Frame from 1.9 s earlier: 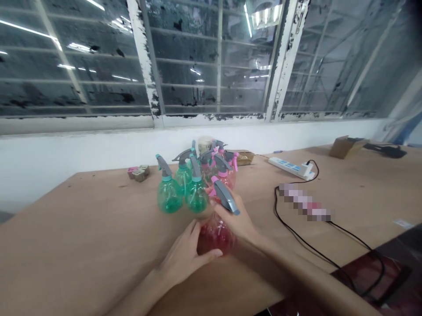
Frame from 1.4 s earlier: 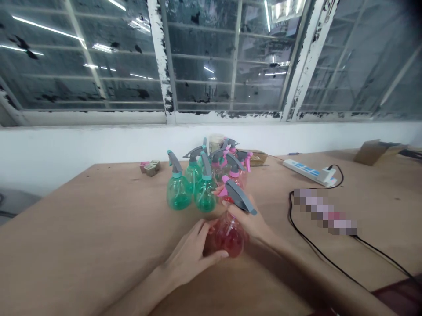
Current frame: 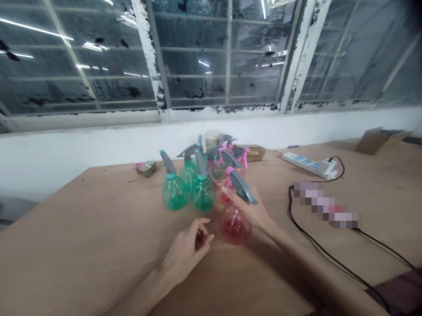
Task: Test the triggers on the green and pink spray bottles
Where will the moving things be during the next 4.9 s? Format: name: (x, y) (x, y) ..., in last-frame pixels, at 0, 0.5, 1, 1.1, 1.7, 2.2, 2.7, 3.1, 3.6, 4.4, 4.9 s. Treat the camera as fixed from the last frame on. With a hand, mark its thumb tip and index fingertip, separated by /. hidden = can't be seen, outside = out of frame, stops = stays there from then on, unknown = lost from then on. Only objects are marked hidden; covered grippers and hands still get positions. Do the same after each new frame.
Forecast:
left hand: (208, 237)/(210, 224) (208, 237)/(210, 224) (209, 237)/(210, 225) (208, 237)/(210, 226) (208, 236)/(211, 237) (208, 236)/(210, 240) (208, 237)/(211, 239) (208, 237)/(211, 239) (208, 240)/(212, 243) stops
right hand: (225, 190)/(225, 188) (227, 192)/(228, 192) (227, 193)/(225, 184) (227, 193)/(226, 183) (227, 194)/(228, 182) (229, 196)/(234, 195) (229, 192)/(230, 181) (229, 192)/(230, 179) (229, 192)/(230, 184) (228, 193)/(230, 189) (229, 195)/(233, 196)

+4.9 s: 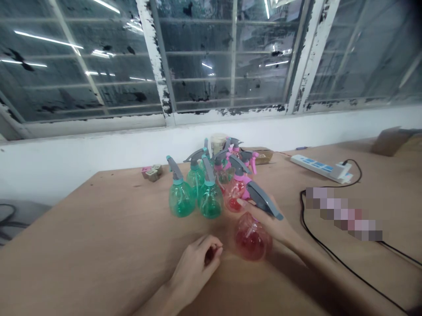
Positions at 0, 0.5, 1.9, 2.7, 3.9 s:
right hand: (240, 203)/(244, 203) (243, 204)/(241, 195) (246, 206)/(251, 206) unknown

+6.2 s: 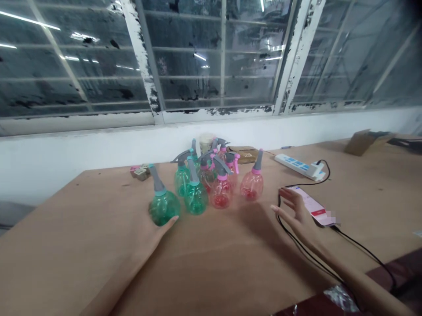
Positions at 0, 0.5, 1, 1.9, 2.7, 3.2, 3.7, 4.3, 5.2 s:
green spray bottle: hidden (212, 237) (212, 222) (213, 218) (214, 217) (216, 209) (213, 212) (214, 211) (213, 207)
right hand: (272, 207)/(281, 189) (212, 273)/(207, 219) (202, 265)/(202, 220) (219, 222)/(218, 222) (218, 228)/(211, 225) (229, 210)/(227, 210) (229, 211)/(234, 211) stops

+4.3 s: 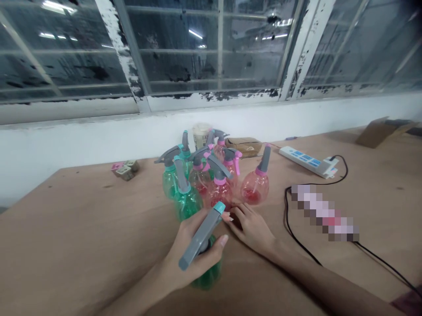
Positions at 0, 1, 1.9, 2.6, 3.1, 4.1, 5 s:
left hand: (223, 237)/(231, 215) (220, 232)/(226, 210) (222, 235)/(228, 211) (222, 236)/(226, 215) (222, 235)/(225, 225) (224, 235)/(227, 209) (221, 230)/(223, 222)

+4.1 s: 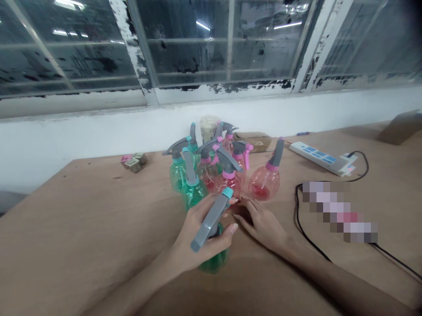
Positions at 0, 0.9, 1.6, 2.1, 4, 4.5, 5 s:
green spray bottle: (212, 241) (212, 243) (215, 237) (215, 238) hidden (148, 198) (148, 201)
left hand: (233, 227)/(237, 202) (230, 222)/(232, 214) (229, 221)/(231, 201) (231, 220)/(233, 203) unknown

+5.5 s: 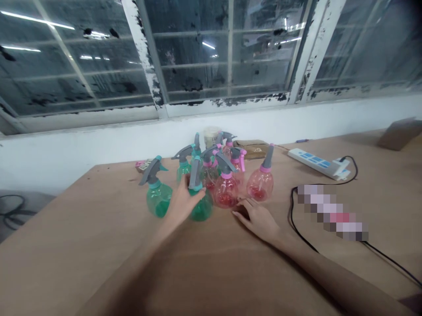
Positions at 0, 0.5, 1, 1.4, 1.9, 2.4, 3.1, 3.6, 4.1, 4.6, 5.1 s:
green spray bottle: (199, 198) (205, 223) (207, 225) (207, 227) (207, 227) (207, 228) (211, 227) (210, 230) (210, 232) (211, 233) (212, 235)
left hand: (205, 188)/(198, 178) (218, 206)/(208, 181) (215, 208)/(219, 199) (216, 204)/(218, 201) (220, 205)/(218, 200) (223, 205)/(221, 203) (223, 207)/(224, 194) (220, 216)/(228, 198) (221, 216)/(232, 201) unknown

